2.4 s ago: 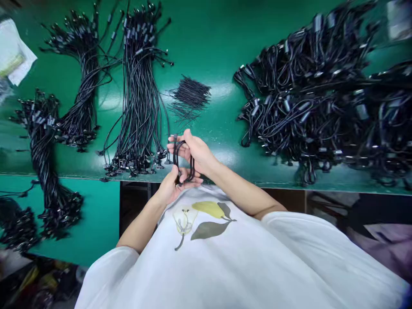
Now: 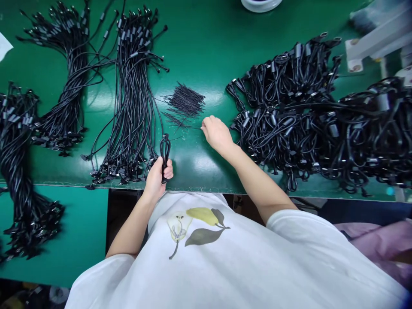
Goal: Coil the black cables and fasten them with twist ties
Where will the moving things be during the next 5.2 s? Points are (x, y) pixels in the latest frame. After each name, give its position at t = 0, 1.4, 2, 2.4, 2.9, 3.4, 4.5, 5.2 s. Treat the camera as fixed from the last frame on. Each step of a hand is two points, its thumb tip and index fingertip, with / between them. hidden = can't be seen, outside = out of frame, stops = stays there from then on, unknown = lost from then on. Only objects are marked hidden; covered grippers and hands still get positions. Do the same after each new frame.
black cable: (165, 156) (177, 167) (169, 169) (177, 153) (171, 150) (227, 92) hidden hidden
black twist tie: (197, 129) hidden (169, 165) (176, 155) (172, 153) hidden hidden hidden
left hand: (163, 155)/(170, 166) (181, 160)/(177, 170) (169, 161)/(175, 160) (177, 168)/(177, 163) (174, 164)/(173, 146) (172, 165)/(173, 152) (135, 135)/(135, 134) (112, 142)/(107, 131)
right hand: (204, 127)/(202, 126) (179, 165)/(181, 165) (172, 167)/(174, 170) (178, 152)/(183, 160) (172, 158)/(174, 160) (224, 104)/(226, 107) (158, 142)/(161, 139) (130, 98)/(131, 101)

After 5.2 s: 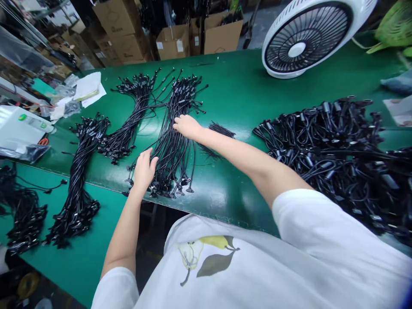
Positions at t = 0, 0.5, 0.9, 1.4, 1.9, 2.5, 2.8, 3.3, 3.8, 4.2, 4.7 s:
black cable: hidden (166, 119) (150, 108) (189, 164) (166, 153) (192, 172) (199, 177) (198, 180) (197, 178) (206, 181) (204, 186)
left hand: (156, 157)/(154, 148) (152, 151)/(158, 161) (104, 168)/(108, 175) (173, 178)/(178, 187) (142, 160)/(150, 159) (183, 164)/(191, 175) (188, 173)/(190, 190) (192, 175)/(193, 193) (188, 173)/(193, 192) (195, 175)/(196, 195) (199, 178)/(200, 200)
right hand: (176, 127)/(175, 129) (181, 95)/(182, 100) (216, 78)/(217, 81) (212, 146)/(214, 143) (228, 158)/(226, 157) (198, 156)/(197, 164) (200, 163)/(199, 166) (202, 167)/(198, 171) (204, 167)/(195, 155) (209, 165)/(208, 161) (208, 160)/(200, 162)

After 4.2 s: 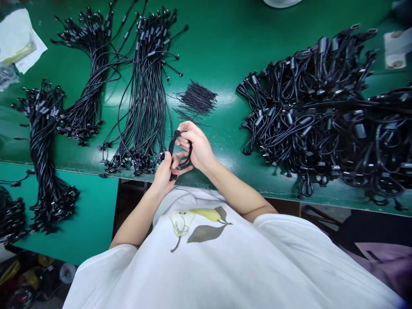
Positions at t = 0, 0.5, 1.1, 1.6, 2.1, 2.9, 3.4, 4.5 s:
black cable: (180, 154) (178, 159) (186, 155) (185, 157) (182, 155) (179, 158) (182, 151) (219, 150)
left hand: (167, 149)/(173, 169) (173, 151)/(177, 174) (174, 149)/(183, 172) (173, 154)/(179, 154) (165, 148)/(183, 150) (183, 161)/(183, 162) (173, 158)/(180, 162) (127, 142)/(139, 139)
right hand: (182, 135)/(180, 130) (177, 129)/(172, 133) (191, 115)/(181, 131) (180, 126)/(179, 137) (172, 135)/(175, 140) (182, 135)/(177, 142) (192, 122)/(192, 130) (182, 162)/(186, 163)

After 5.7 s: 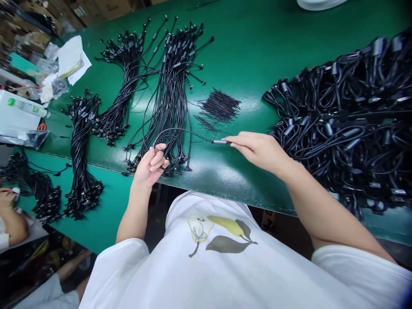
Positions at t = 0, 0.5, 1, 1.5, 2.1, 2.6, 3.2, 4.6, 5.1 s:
black cable: (173, 132) (168, 134) (191, 151) (195, 162) (195, 162) (209, 161) (209, 164) (196, 156) (205, 156)
black twist tie: hidden hidden hidden hidden hidden hidden hidden (224, 131) (206, 160)
left hand: (154, 146)/(161, 146) (146, 143)/(153, 139) (187, 156)/(191, 163) (186, 156)/(189, 172) (191, 159)/(191, 176) (205, 160)/(206, 174) (209, 156)/(214, 169) (198, 157)/(197, 168) (209, 158)/(211, 157)
right hand: (232, 144)/(222, 140) (236, 139)/(231, 138) (198, 145)/(200, 141) (196, 148)/(198, 151) (200, 147)/(192, 148) (206, 135)/(204, 139) (210, 118)/(203, 136) (230, 131)/(231, 131) (209, 164)/(207, 166)

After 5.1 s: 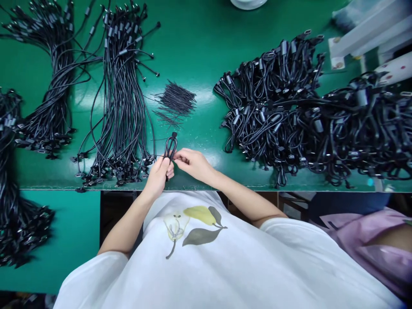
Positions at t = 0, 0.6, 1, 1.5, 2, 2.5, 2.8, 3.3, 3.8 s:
black cable: (169, 154) (167, 171) (170, 175) (163, 153) (162, 169) (167, 160) (163, 154) (171, 153) (184, 138)
black twist tie: (171, 158) (168, 157) (166, 157) (163, 156) (163, 168) (171, 161) (168, 155) (173, 153) (188, 138)
left hand: (173, 156)/(175, 154) (171, 166)/(168, 176) (178, 170)/(171, 176) (162, 155)/(166, 156) (153, 153)/(166, 159) (167, 164)/(178, 161) (164, 158)/(172, 147) (165, 154)/(164, 142) (156, 140)/(170, 144)
right hand: (174, 162)/(173, 164) (170, 174)/(173, 171) (173, 177)/(175, 173) (167, 158)/(171, 160) (168, 173)/(171, 176) (170, 159)/(178, 169) (168, 159)/(171, 151) (179, 157)/(182, 154) (193, 139)/(194, 135)

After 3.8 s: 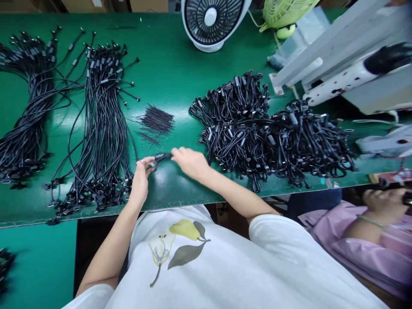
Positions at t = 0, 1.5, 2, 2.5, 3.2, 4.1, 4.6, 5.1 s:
black cable: hidden hidden (143, 176) (110, 158) (144, 176) (159, 184) (137, 177) (136, 172)
left hand: (136, 161)/(151, 163) (66, 205)/(82, 206) (113, 183)/(121, 192) (77, 175)/(87, 169) (135, 175)/(144, 193) (159, 183)/(167, 193) (140, 178)/(144, 187) (136, 171)/(142, 180)
right hand: (172, 157)/(174, 152) (170, 117)/(165, 109) (176, 155)/(174, 154) (184, 150)/(181, 149) (148, 157)/(153, 169) (154, 142)/(151, 165) (170, 149)/(171, 149) (175, 146)/(173, 143)

